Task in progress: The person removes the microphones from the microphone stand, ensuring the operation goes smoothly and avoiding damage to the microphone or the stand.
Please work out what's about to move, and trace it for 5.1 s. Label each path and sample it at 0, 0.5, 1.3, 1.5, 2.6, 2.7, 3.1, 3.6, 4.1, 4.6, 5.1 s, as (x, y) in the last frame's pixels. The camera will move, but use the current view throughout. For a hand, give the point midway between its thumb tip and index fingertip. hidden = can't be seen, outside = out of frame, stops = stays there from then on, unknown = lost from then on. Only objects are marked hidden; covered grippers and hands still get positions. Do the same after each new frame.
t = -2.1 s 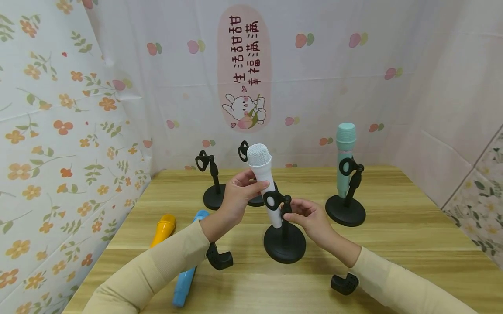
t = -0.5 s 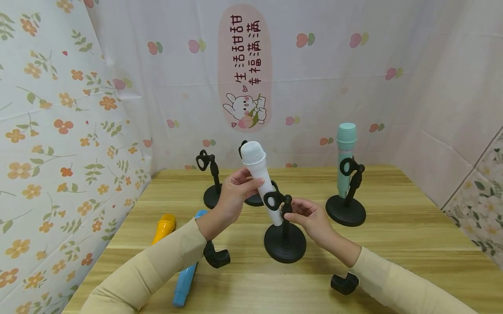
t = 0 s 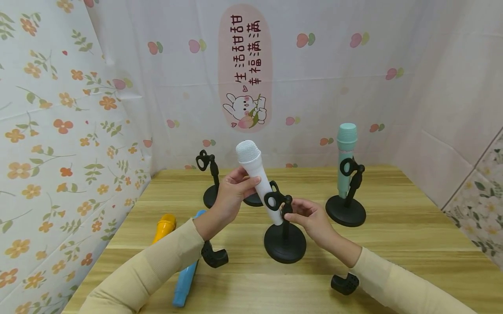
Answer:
white microphone: (262, 181) (257, 185) (254, 195) (253, 197) (244, 220) (243, 223) (239, 232) (236, 239) (234, 244) (233, 249) (234, 253)
black microphone stand: (286, 226) (286, 226) (286, 226) (286, 226) (289, 210) (288, 208) (288, 200) (289, 194) (290, 187) (291, 184) (293, 183)
left hand: (261, 172) (254, 173) (253, 177) (253, 180) (247, 199) (246, 201) (243, 209) (242, 216) (241, 223) (241, 227) (241, 231)
right hand: (288, 211) (287, 211) (288, 210) (287, 209) (291, 192) (292, 190) (294, 181) (294, 174) (295, 167) (296, 163) (298, 162)

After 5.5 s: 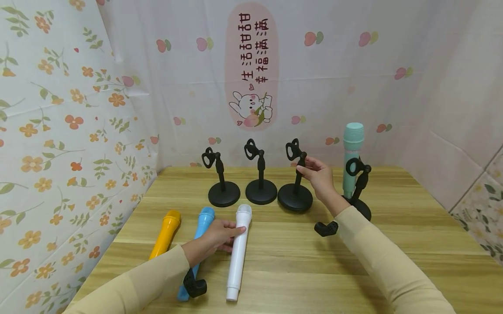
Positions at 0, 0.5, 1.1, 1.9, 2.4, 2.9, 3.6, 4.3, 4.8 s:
left hand: (246, 230) (246, 231) (246, 232) (246, 232) (246, 232) (247, 233) (245, 232) (240, 221) (245, 210)
right hand: (302, 162) (302, 162) (302, 163) (299, 164) (300, 164) (300, 163) (301, 164) (305, 168) (308, 173)

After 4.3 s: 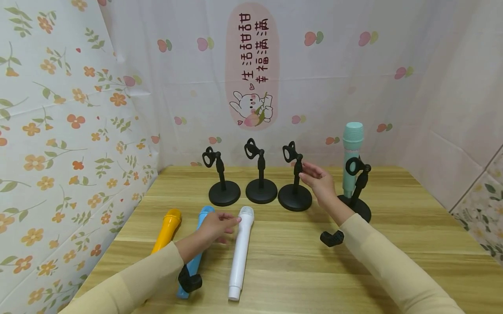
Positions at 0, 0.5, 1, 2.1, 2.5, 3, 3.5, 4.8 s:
left hand: (240, 220) (245, 209) (256, 196) (285, 182) (294, 177) (305, 170) (314, 164) (350, 144)
right hand: (305, 168) (307, 173) (309, 178) (329, 190) (343, 190) (361, 185) (379, 178) (370, 175)

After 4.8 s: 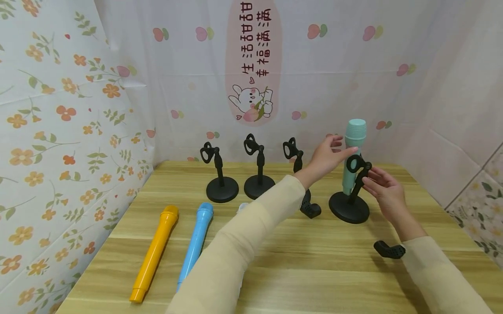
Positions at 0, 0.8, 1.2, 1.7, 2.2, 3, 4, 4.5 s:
mint green microphone: (352, 155) (352, 156) (352, 156) (352, 155) (353, 155) (349, 156) (340, 164) (337, 169)
black microphone stand: (355, 191) (355, 190) (355, 189) (355, 189) (355, 189) (350, 193) (343, 202) (344, 210)
left hand: (353, 142) (358, 141) (358, 141) (359, 142) (358, 140) (356, 142) (346, 149) (343, 154)
right hand: (371, 173) (365, 172) (365, 173) (366, 173) (366, 173) (363, 176) (355, 184) (352, 190)

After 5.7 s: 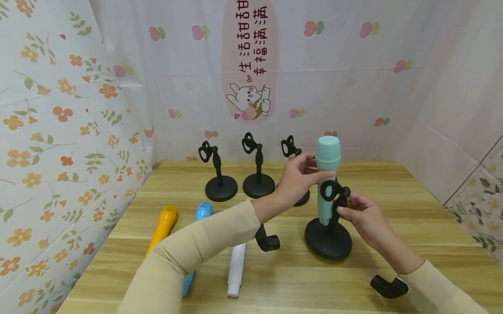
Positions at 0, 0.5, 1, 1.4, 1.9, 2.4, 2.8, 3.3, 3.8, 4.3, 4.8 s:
left hand: (333, 165) (331, 168) (330, 170) (330, 171) stops

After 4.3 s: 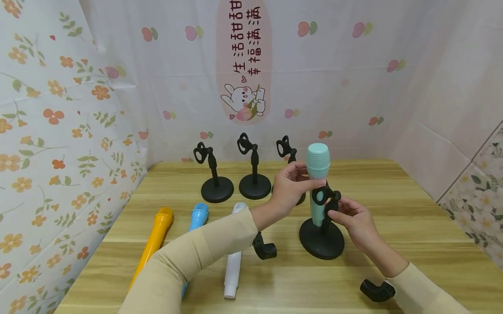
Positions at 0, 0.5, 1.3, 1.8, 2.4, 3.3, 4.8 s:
mint green microphone: (317, 185) (318, 184) (315, 183) (316, 182) (293, 166) (292, 176) (288, 200)
black microphone stand: (326, 222) (326, 222) (326, 222) (327, 221) (330, 220) (329, 220) (340, 207)
left hand: (322, 174) (322, 173) (317, 172) (317, 172) (291, 152) (291, 160) (290, 176)
right hand: (333, 205) (333, 205) (332, 204) (332, 204) (335, 206) (335, 204) (349, 187)

